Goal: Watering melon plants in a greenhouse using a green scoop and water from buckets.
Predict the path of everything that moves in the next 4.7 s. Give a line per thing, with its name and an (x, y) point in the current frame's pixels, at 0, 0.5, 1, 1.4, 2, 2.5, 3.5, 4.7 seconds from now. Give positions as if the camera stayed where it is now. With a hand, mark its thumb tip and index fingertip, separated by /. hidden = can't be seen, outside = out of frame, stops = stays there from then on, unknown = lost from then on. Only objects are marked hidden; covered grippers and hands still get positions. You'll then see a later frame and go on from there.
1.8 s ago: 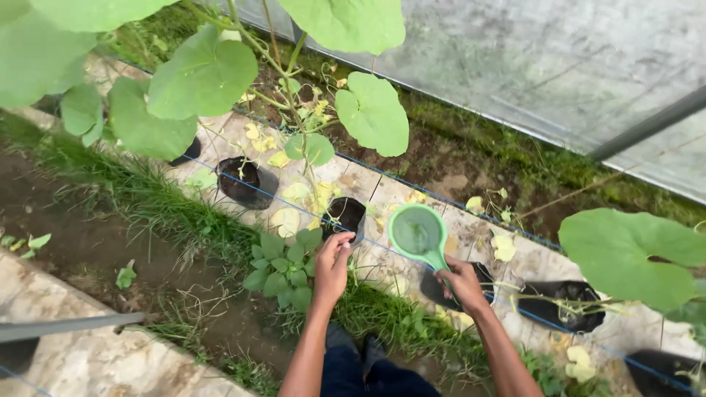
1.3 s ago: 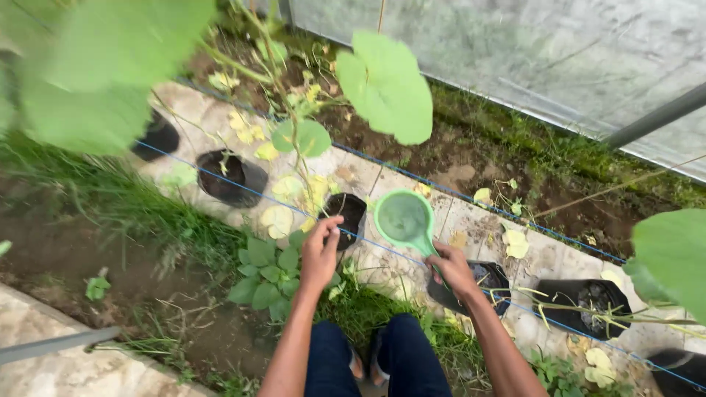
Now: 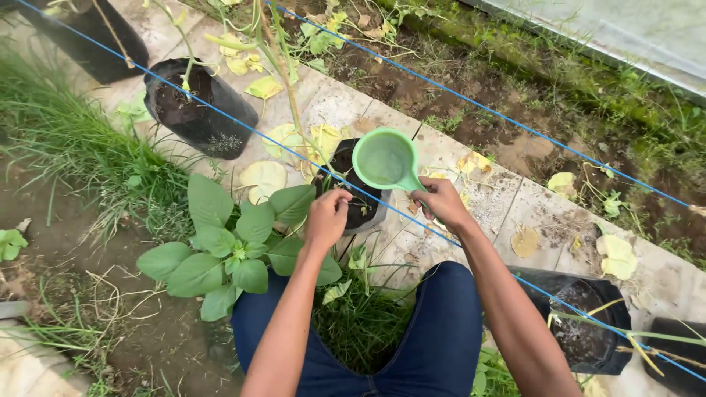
green plastic water scoop: (387, 161) (376, 172) (373, 175) (370, 176) (365, 181) (363, 182) (394, 143) outside
left hand: (344, 199)/(348, 196) (361, 224)/(356, 214) (349, 223)/(356, 221) (350, 222)/(355, 219) (349, 218)/(355, 217) (352, 217)/(357, 215) (337, 187)/(336, 184) outside
right hand: (411, 195)/(405, 189) (402, 200)/(397, 194) (401, 202)/(399, 187) (399, 202)/(397, 184) (396, 206)/(395, 186) (395, 206)/(392, 190) (413, 180)/(420, 171) outside

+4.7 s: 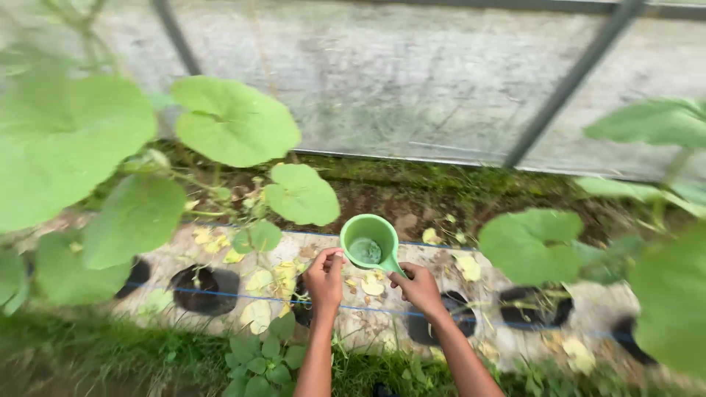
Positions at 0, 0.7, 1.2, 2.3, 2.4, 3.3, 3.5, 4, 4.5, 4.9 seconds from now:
green plastic water scoop: (371, 244) (547, 382) outside outside outside outside outside outside outside outside
left hand: (339, 253)/(341, 251) (492, 340)/(497, 342) outside outside outside outside outside outside outside outside
right hand: (390, 273)/(390, 270) outside outside outside outside outside outside outside outside outside

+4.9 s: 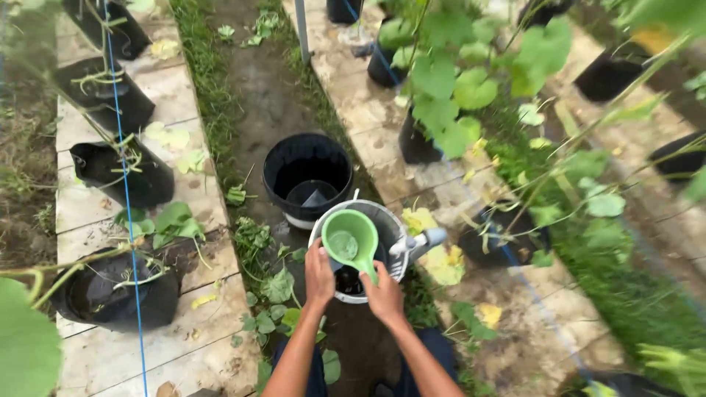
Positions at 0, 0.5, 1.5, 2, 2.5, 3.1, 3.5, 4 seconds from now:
green plastic water scoop: (351, 240) (359, 239) (351, 245) (345, 248) (350, 241) (354, 228) (400, 214) (533, 267)
left hand: (321, 247)/(322, 237) (348, 252)/(330, 233) (344, 255)/(329, 234) (344, 254)/(323, 231) (332, 248)/(311, 232) (335, 249)/(348, 255) (403, 246)/(408, 271) (528, 315)/(520, 350)
right hand: (362, 272)/(369, 263) (366, 259)/(371, 254) (368, 261)/(366, 253) (360, 257)/(359, 263) (364, 257)/(361, 259) (358, 263)/(359, 255) (410, 262)/(404, 253) (543, 347)/(538, 319)

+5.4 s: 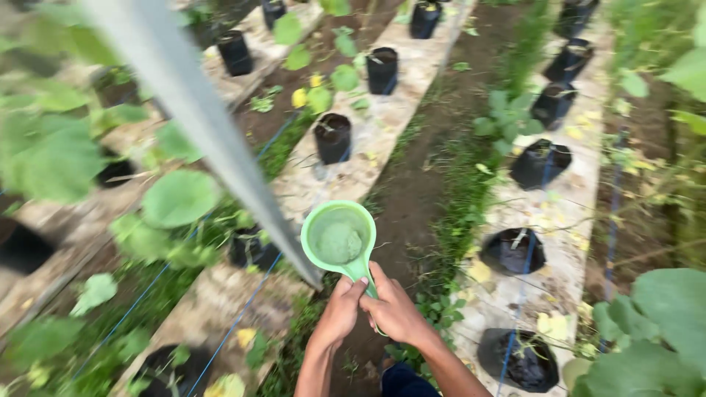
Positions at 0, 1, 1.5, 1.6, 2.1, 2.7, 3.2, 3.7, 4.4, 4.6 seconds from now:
green plastic water scoop: (341, 241) (402, 175) (404, 129) (407, 122) (416, 95) (418, 83) (407, 90) stops
left hand: (366, 278)/(376, 279) (411, 207)/(418, 210) (409, 156)/(417, 160) (411, 147)/(418, 149) (423, 118)/(430, 120) (422, 107)/(430, 109) (405, 109)/(410, 111) (404, 105)/(406, 111) (409, 101)/(412, 104) (407, 102)/(413, 102)
right hand: (363, 300)/(355, 267) (415, 209)/(410, 197) (411, 158)/(411, 148) (415, 149)/(415, 140) (426, 118)/(423, 111) (429, 102)/(428, 98) (429, 100)/(424, 100) (421, 105)/(415, 105) (425, 97)/(425, 101) (420, 87)/(428, 87)

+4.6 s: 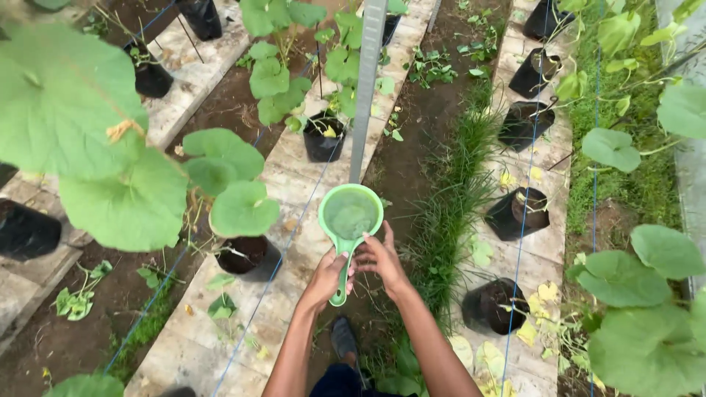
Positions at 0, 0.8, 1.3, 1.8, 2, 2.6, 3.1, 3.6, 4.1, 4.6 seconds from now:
green plastic water scoop: (350, 222) (339, 231) (331, 236) (312, 222) (309, 220) (291, 209) (284, 203) (269, 197) (262, 205) (263, 215)
left hand: (346, 253)/(356, 252) (340, 263)/(345, 257) (314, 269)/(320, 268) (282, 258)/(284, 254) (277, 250)/(280, 247) (264, 229)/(266, 226) (258, 228)/(257, 226) (260, 232)/(254, 224) (263, 238)/(263, 228) (267, 246)/(268, 236)
right hand: (366, 235)/(384, 222) (341, 248)/(354, 223) (333, 250)/(342, 228) (317, 235)/(321, 217) (316, 231)/(320, 210) (298, 216)/(298, 200) (292, 210)/(289, 195) (277, 202)/(273, 188) (274, 209)/(265, 186) (278, 219)/(262, 198)

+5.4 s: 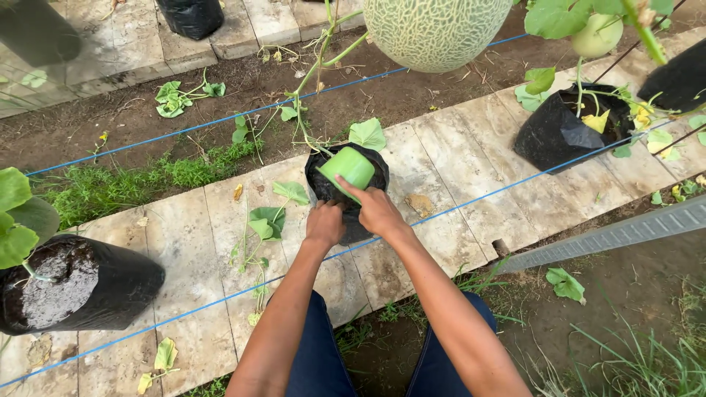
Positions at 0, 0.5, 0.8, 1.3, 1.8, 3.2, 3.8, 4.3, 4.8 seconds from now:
green plastic water scoop: (349, 173) (346, 163) (337, 169) (276, 244) outside outside outside outside outside
left hand: (337, 221)/(346, 206) (328, 203)/(331, 192) (317, 204)/(319, 198) (245, 266)/(248, 257) outside outside outside outside outside
right hand: (370, 206)/(335, 174) (359, 190)/(369, 145) (347, 195)/(361, 156) (288, 275)/(304, 220) outside outside outside outside outside

